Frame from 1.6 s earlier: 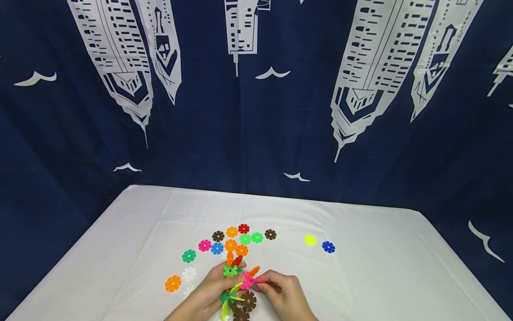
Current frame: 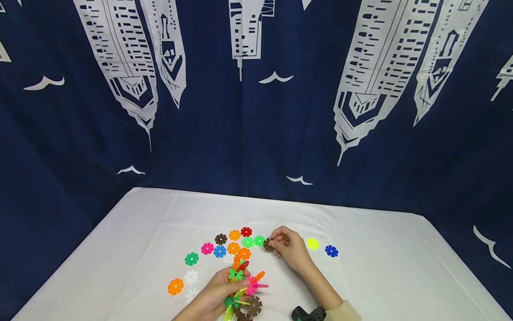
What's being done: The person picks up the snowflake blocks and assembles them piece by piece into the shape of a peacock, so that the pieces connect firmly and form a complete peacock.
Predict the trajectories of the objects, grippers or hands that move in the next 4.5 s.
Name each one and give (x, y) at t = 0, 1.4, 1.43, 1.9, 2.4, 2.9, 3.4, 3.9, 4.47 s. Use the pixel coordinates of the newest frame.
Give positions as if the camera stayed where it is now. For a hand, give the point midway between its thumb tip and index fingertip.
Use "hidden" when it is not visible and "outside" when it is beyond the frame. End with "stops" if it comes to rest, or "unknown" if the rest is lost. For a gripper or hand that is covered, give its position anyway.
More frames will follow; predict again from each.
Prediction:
pink snowflake block: (262, 285) (261, 296) (261, 296) (260, 297) (265, 290) (265, 286) (265, 282) (262, 281) (265, 272)
brown snowflake block: (269, 244) (255, 276) (255, 277) (253, 279) (254, 273) (250, 268) (252, 270) (249, 270) (252, 263)
left hand: (257, 276) (254, 281) (254, 280) (254, 278) (256, 273) (253, 269) (253, 270) (248, 303) (263, 302)
right hand: (276, 241) (259, 270) (259, 270) (259, 273) (261, 265) (265, 272) (258, 275) (259, 275) (263, 267)

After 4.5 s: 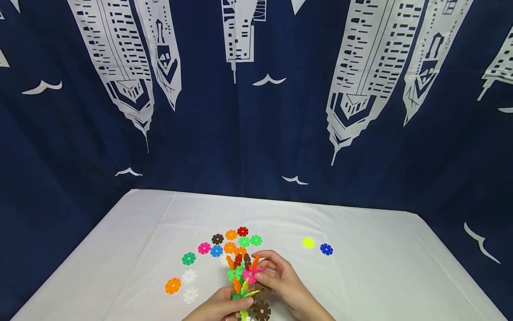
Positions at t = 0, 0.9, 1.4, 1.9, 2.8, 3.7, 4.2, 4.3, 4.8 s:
dark blue snowflake block: (326, 249) (326, 249) (326, 249) (326, 249) (326, 250) (278, 263) (269, 269) stops
right hand: (258, 264) (288, 243) (250, 264) (293, 247) (332, 251) (286, 260) (278, 265) (277, 265) (276, 269)

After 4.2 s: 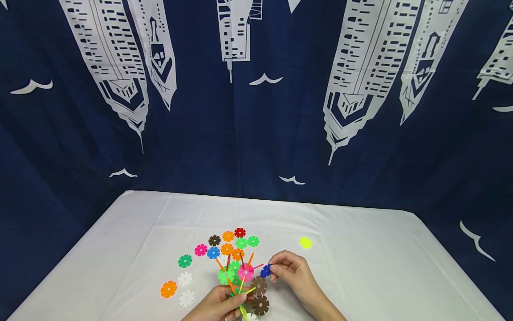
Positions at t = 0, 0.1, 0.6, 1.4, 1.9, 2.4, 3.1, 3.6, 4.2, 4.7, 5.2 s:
pink snowflake block: (257, 267) (257, 266) (255, 266) (253, 265) (246, 256) (247, 258) (253, 263) (253, 259) (249, 258) (249, 258) (244, 253)
brown snowflake block: (243, 260) (242, 260) (240, 260) (238, 260) (231, 254) (232, 255) (237, 259) (237, 253) (233, 254) (234, 255) (229, 251)
dark blue snowflake block: (267, 270) (266, 270) (265, 273) (264, 278) (255, 263) (258, 262) (262, 272) (264, 265) (261, 268) (258, 265) (255, 259)
left hand: (253, 297) (254, 296) (253, 295) (252, 295) (247, 288) (248, 289) (251, 294) (248, 293) (247, 291) (247, 291) (245, 285)
right hand: (275, 266) (275, 266) (274, 271) (273, 274) (257, 267) (260, 262) (269, 266) (271, 260) (269, 263) (264, 266) (255, 266)

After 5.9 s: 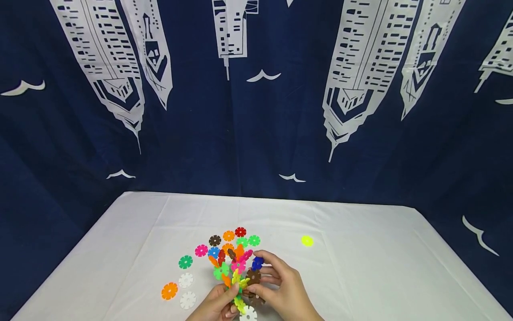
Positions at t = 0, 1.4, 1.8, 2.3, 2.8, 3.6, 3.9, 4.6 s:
multicolored snowflake block assembly: (239, 280) (240, 282) (240, 280) (240, 280) (240, 277) (241, 277) (241, 275) (248, 266)
pink snowflake block: (247, 255) (248, 256) (244, 254) (244, 254) (243, 251) (243, 252) (243, 251) (258, 245)
brown snowflake block: (232, 254) (231, 256) (228, 255) (228, 255) (230, 253) (226, 258) (227, 258) (241, 244)
dark blue snowflake block: (257, 263) (258, 264) (256, 261) (255, 259) (254, 256) (250, 254) (253, 253) (265, 249)
right hand: (256, 268) (269, 248) (305, 236) (306, 243) (267, 266) (259, 262) (254, 267) (261, 263)

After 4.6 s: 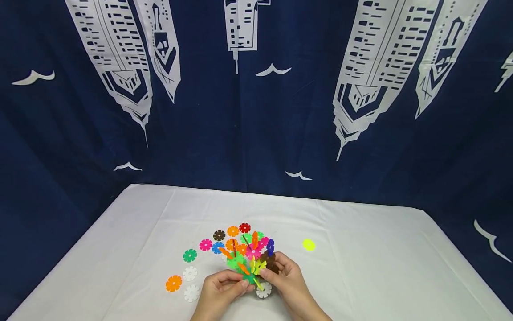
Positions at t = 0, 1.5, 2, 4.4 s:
multicolored snowflake block assembly: (252, 263) (254, 262) (254, 266) (250, 277)
pink snowflake block: (263, 243) (260, 239) (253, 241) (239, 270)
brown snowflake block: (245, 241) (243, 240) (238, 249) hidden
dark blue snowflake block: (270, 247) (268, 242) (262, 242) (244, 265)
left hand: (254, 281) (256, 280) (265, 276) (261, 270)
right hand: (265, 261) (268, 255) (267, 259) (314, 240)

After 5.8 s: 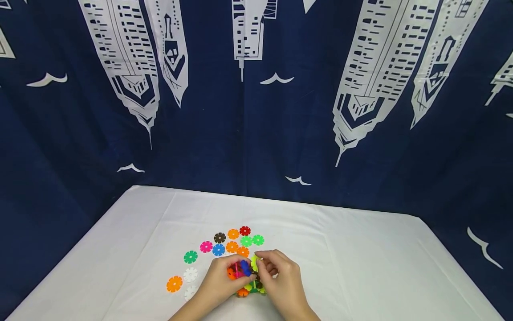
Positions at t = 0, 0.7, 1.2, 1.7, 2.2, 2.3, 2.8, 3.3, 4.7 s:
yellow snowflake block: (255, 263) (254, 264) (255, 265) (255, 267) (255, 269) (254, 269) (254, 269) (255, 270) (254, 274)
light green snowflake block: (258, 240) (258, 240) (258, 240) (258, 240) (257, 241) (259, 239) (268, 248) (264, 265) (262, 269)
right hand: (260, 260) (259, 262) (259, 263) (258, 265) (264, 237) (261, 239) (275, 243) (272, 261) (265, 268)

